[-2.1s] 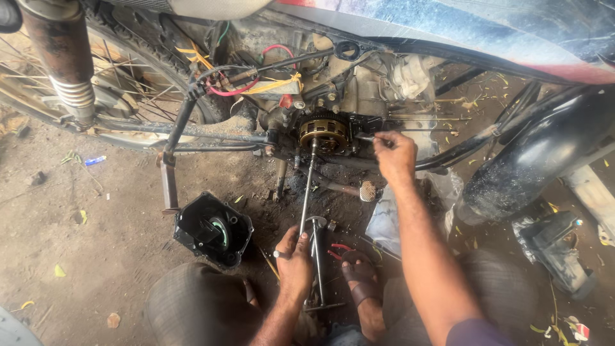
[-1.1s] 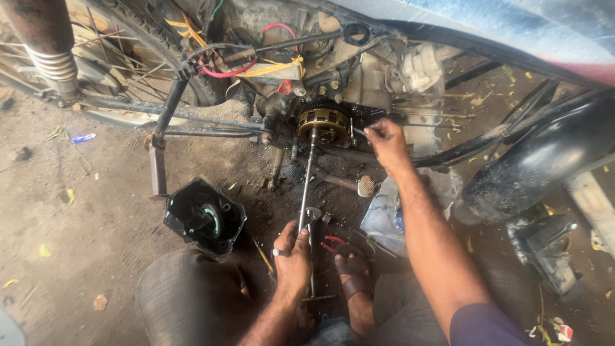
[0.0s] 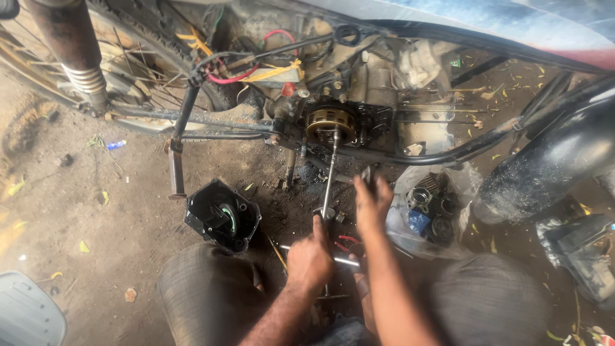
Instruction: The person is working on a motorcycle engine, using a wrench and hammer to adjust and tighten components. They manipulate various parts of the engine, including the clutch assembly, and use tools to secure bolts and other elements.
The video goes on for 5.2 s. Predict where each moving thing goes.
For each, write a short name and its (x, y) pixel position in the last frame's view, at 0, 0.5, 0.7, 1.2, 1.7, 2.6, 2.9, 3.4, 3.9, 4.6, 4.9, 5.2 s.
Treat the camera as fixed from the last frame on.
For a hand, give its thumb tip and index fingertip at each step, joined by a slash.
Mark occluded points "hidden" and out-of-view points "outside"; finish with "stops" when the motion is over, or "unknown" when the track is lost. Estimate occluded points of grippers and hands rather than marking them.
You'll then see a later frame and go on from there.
long steel T-handle socket wrench: (328, 194) (333, 200) (333, 198) (335, 200) (334, 200) (331, 201) (335, 195) (340, 201) (339, 202) (332, 209) (338, 205) (337, 203)
small dark metal locking tool: (368, 177) (391, 148) (387, 131) (369, 128) (366, 133) (381, 176) (361, 187) (324, 208) (330, 168) (333, 170) (333, 165) (334, 160)
left hand: (322, 239)/(313, 215) (341, 252)/(319, 217) (345, 241)/(321, 219) (344, 252)/(321, 214) (347, 247)/(320, 216) (336, 244)/(320, 218) (336, 253)/(322, 210) (319, 219)/(328, 192) (341, 176)/(342, 169) (345, 177)/(339, 165) (347, 174)/(341, 164) (351, 167)/(346, 165)
right hand: (355, 180)/(361, 182) (379, 149)/(385, 148) (376, 137)/(379, 135) (364, 136)/(367, 134) (361, 142)/(362, 125) (372, 178)/(374, 165) (344, 241)/(342, 221) (336, 255)/(340, 240) (339, 255)/(340, 246) (345, 272)/(349, 260) (336, 285)/(331, 267) (329, 272)/(329, 274)

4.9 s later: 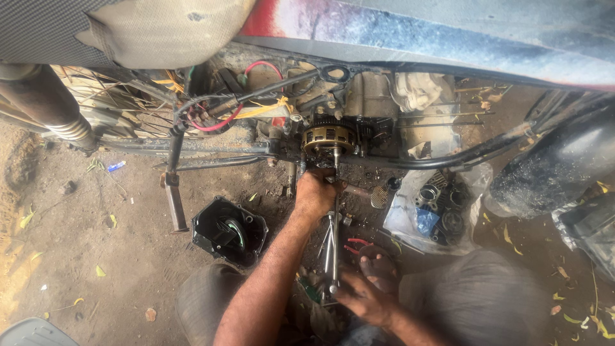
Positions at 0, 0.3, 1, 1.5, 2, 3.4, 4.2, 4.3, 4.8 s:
left hand: (343, 186)/(336, 174) (344, 183)/(340, 179) (335, 308)/(338, 285) (332, 287)/(329, 269) (329, 292)/(331, 257) (333, 300)/(326, 285) (332, 314)/(318, 293) (324, 296)/(315, 290) (317, 274)/(316, 241)
right hand: (341, 296)/(334, 282) (333, 286)/(333, 285) (341, 288)/(337, 291) (334, 294)/(334, 288) (332, 291)/(329, 280) (331, 289)/(326, 285) (328, 286)/(325, 284) (336, 289)/(339, 284) (344, 289)/(340, 272)

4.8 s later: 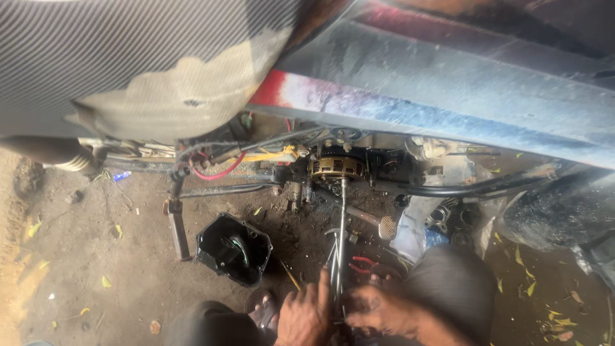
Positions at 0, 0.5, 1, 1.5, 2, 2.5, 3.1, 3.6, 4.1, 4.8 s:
long steel T-handle socket wrench: (342, 241) (347, 249) (345, 246) (345, 245) (350, 240) (355, 239) (346, 238) (321, 249) stops
left hand: (324, 304)/(324, 270) (328, 327)/(327, 296) (335, 293)/(319, 294) (339, 291)/(317, 287) (349, 292)/(331, 279) (349, 288)/(340, 281) (342, 286)/(348, 284) (346, 316)/(304, 271) (318, 294)/(310, 277) (320, 295)/(316, 279)
right hand: (352, 321)/(347, 301) (362, 323)/(348, 303) (354, 302)/(338, 294) (347, 282)/(334, 277) (346, 270)/(335, 269) (350, 259)/(339, 260) (349, 256)/(338, 261) (319, 263)/(313, 268) (358, 233)/(357, 232) (350, 221)/(351, 222)

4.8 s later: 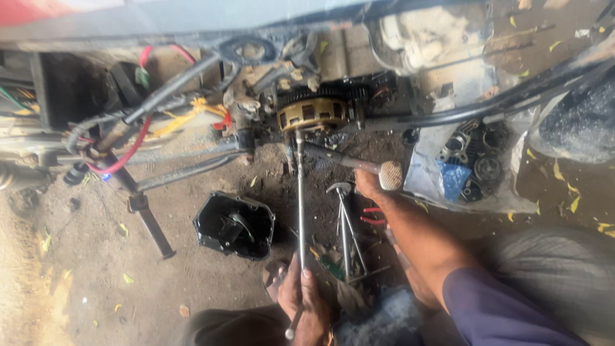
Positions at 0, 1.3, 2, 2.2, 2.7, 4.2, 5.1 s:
long steel T-handle socket wrench: (301, 216) (298, 220) (288, 213) (287, 214) (301, 216) (308, 218) (309, 217)
small dark metal locking tool: hidden hidden (327, 156) (340, 135) (347, 129) (350, 133) (353, 136)
left hand: (306, 268)/(303, 250) (304, 273)/(304, 248) (291, 257)/(297, 249) (289, 262)/(291, 248) (311, 264)/(299, 244) (327, 265)/(307, 243) (325, 263)/(308, 243)
right hand: (353, 175)/(354, 175) (362, 175)/(364, 168) (333, 148)/(332, 142) (344, 129)/(344, 122) (347, 118)/(352, 115) (345, 118)/(347, 117) (351, 119)/(351, 114)

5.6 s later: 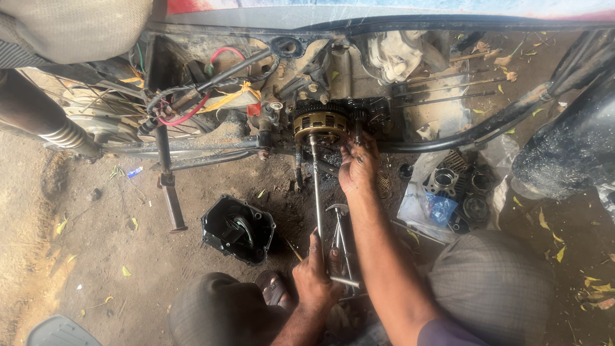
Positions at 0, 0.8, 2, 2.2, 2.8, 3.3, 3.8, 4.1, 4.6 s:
left hand: (334, 250)/(313, 230) (327, 254)/(308, 231) (319, 247)/(308, 229) (329, 250)/(309, 229) (323, 246)/(308, 226) (325, 248)/(309, 230) (319, 247)/(307, 231) (320, 248)/(302, 222) (333, 278)/(308, 237)
right hand: (353, 144)/(359, 134) (353, 140)/(360, 133) (349, 143)/(355, 134) (351, 141)/(360, 133) (350, 144)/(362, 128) (356, 146)/(362, 127) (337, 181)/(332, 165) (362, 262)/(357, 252) (326, 255)/(309, 250)

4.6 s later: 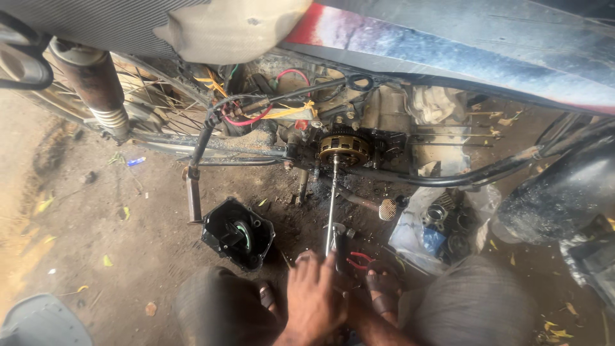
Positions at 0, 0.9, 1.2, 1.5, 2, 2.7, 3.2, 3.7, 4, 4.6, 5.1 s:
long steel T-handle socket wrench: (331, 218) (326, 217) (318, 211) (317, 214) (323, 217) (325, 216) (326, 218) (326, 216) (327, 217) (327, 220) (329, 212)
left hand: (343, 287)/(326, 246) (329, 287)/(327, 257) (311, 272)/(311, 253) (312, 271)/(317, 248) (317, 278)/(310, 261) (321, 250)/(302, 246) (341, 261)/(310, 259) (333, 250)/(310, 255) (332, 247)/(310, 252) (343, 247)/(340, 249) (326, 256)/(323, 250)
right hand: (326, 269)/(310, 262) (302, 268)/(299, 268) (295, 275)/(303, 259) (320, 289)/(319, 282) (333, 281)/(331, 264) (323, 249)/(311, 253) (330, 246)/(317, 254) (333, 251)/(324, 247) (332, 257)/(326, 250) (341, 253)/(331, 253) (327, 249)/(320, 246)

